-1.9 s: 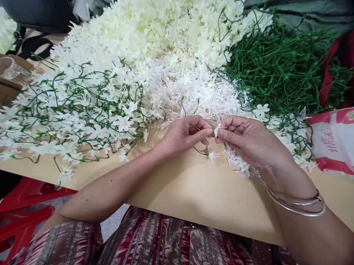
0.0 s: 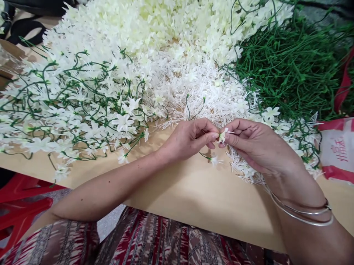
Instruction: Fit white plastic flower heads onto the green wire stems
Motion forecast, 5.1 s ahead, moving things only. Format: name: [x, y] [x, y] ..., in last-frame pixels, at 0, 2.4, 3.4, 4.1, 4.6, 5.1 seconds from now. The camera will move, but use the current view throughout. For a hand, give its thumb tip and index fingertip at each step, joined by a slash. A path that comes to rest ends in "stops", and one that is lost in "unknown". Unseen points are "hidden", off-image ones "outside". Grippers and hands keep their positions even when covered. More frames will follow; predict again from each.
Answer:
forked green wire stem: hidden hidden [193, 130] [204, 131] [201, 156] [201, 156]
white plastic flower head: hidden hidden hidden [228, 93] [245, 121] [248, 119]
left hand: [224, 137]/[217, 140] [191, 110]/[203, 100] [194, 111]/[198, 104] [204, 116]/[209, 115] [215, 138]/[214, 139] [210, 113]/[209, 116]
right hand: [216, 138]/[225, 135] [328, 181]/[295, 164] [238, 86]/[225, 86] [231, 97]/[233, 94] [247, 120]/[251, 113] [252, 123]/[254, 121]

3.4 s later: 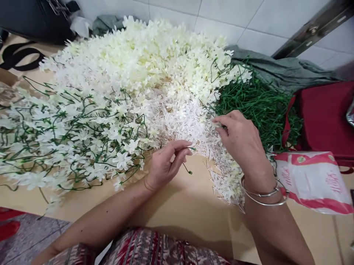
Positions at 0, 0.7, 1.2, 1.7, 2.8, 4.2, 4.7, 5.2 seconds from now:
forked green wire stem: [186, 165] [194, 164] [192, 182] stops
white plastic flower head: hidden [212, 134] [225, 158] [227, 157] [213, 157] [213, 159] [214, 157] [215, 160]
left hand: [187, 151]/[190, 146] [194, 154]/[198, 152] [203, 169]/[202, 168] [199, 144]/[199, 145] [198, 149]/[196, 145] [209, 163]/[212, 160] [207, 164]/[213, 163] [211, 166]/[213, 165]
right hand: [220, 126]/[211, 123] [215, 137]/[216, 135] [226, 159]/[229, 152] [230, 161]/[231, 159] [217, 161]/[214, 164] [214, 161]/[225, 160] [212, 162]/[217, 154] [214, 163]/[215, 162]

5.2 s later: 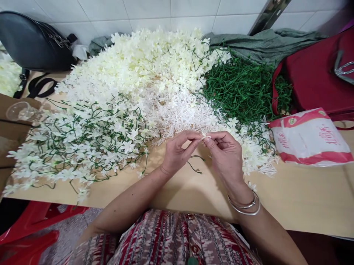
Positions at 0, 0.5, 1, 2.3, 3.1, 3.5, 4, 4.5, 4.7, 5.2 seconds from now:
forked green wire stem: [192, 162] [196, 164] [198, 154] [198, 157] [192, 155] [194, 154] [196, 160] stops
white plastic flower head: [204, 136] [220, 133] [218, 141] [209, 142] [202, 143] [202, 140] [206, 147] [207, 157] stops
left hand: [201, 141]/[203, 140] [206, 147]/[208, 145] [202, 144]/[202, 144] [208, 144]/[204, 144] [204, 142]/[202, 144] [204, 141]/[200, 142] [201, 145]/[197, 147] [195, 139]/[195, 138] [197, 131]/[201, 128] [212, 116]/[212, 116]
right hand: [204, 138]/[206, 138] [220, 131]/[223, 133] [216, 138]/[219, 137] [208, 141]/[210, 140] [201, 141]/[204, 144] [200, 140]/[204, 142] [220, 130]/[223, 129] [213, 134]/[212, 136] [223, 130]/[223, 132] [227, 126]/[232, 125]

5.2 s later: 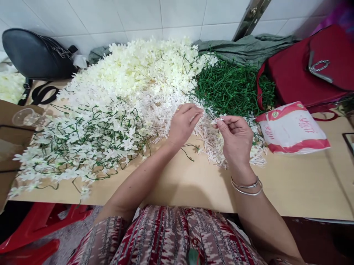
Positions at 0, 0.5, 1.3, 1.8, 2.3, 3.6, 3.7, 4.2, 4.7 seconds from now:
forked green wire stem: [186, 150] [186, 150] [186, 150] [186, 150] [186, 150] [179, 153] stops
white plastic flower head: [215, 121] [198, 128] [198, 132] [195, 128] [199, 131] [200, 138] [198, 138] [196, 139] [191, 139]
left hand: [203, 114]/[204, 114] [193, 127]/[191, 126] [198, 132]/[202, 129] [191, 128]/[193, 124] [196, 132]/[200, 126] [192, 142]/[194, 142] [193, 142]/[194, 142] [193, 143]/[193, 144] [191, 141]/[190, 144]
right hand: [216, 122]/[220, 120] [205, 129]/[209, 126] [199, 134]/[200, 137] [203, 131]/[202, 130] [198, 133]/[200, 127] [196, 140]/[200, 139] [195, 141]/[199, 140] [193, 141]/[197, 142] [189, 140]/[193, 142]

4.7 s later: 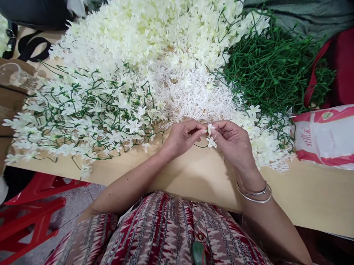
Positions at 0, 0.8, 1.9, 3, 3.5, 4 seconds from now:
forked green wire stem: [198, 144] [198, 145] [161, 107] hidden hidden hidden
left hand: [209, 131]/[205, 134] [208, 130]/[206, 134] [156, 98]/[173, 79] [149, 111]/[169, 112] [167, 95]/[178, 94] [104, 77]/[120, 81]
right hand: [208, 130]/[211, 132] [209, 130]/[212, 133] [230, 120]/[228, 120] [246, 125]/[243, 126] [246, 151]/[246, 150] [233, 148]/[231, 148]

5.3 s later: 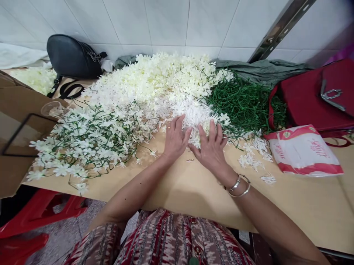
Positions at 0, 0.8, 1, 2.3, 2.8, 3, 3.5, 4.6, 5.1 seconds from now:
heap of small white flower parts: [205, 131] [200, 128] [199, 125] [211, 140] stops
small white plastic stamen: hidden hidden hidden hidden hidden hidden [219, 140] [212, 144] [210, 144]
left hand: [191, 128]/[186, 116] [188, 121]/[189, 116] [177, 110]/[171, 99] [201, 150]/[195, 144] [189, 136]/[192, 134] [186, 135]/[191, 131] [186, 128]/[187, 123] [193, 128]/[191, 127] [196, 132]/[194, 133]
right hand: [191, 144]/[199, 126] [197, 136]/[198, 126] [192, 139]/[192, 130] [222, 130]/[220, 127] [207, 149]/[208, 150] [209, 148]/[207, 152] [221, 143]/[219, 141] [214, 145]/[213, 144] [212, 147]/[213, 146]

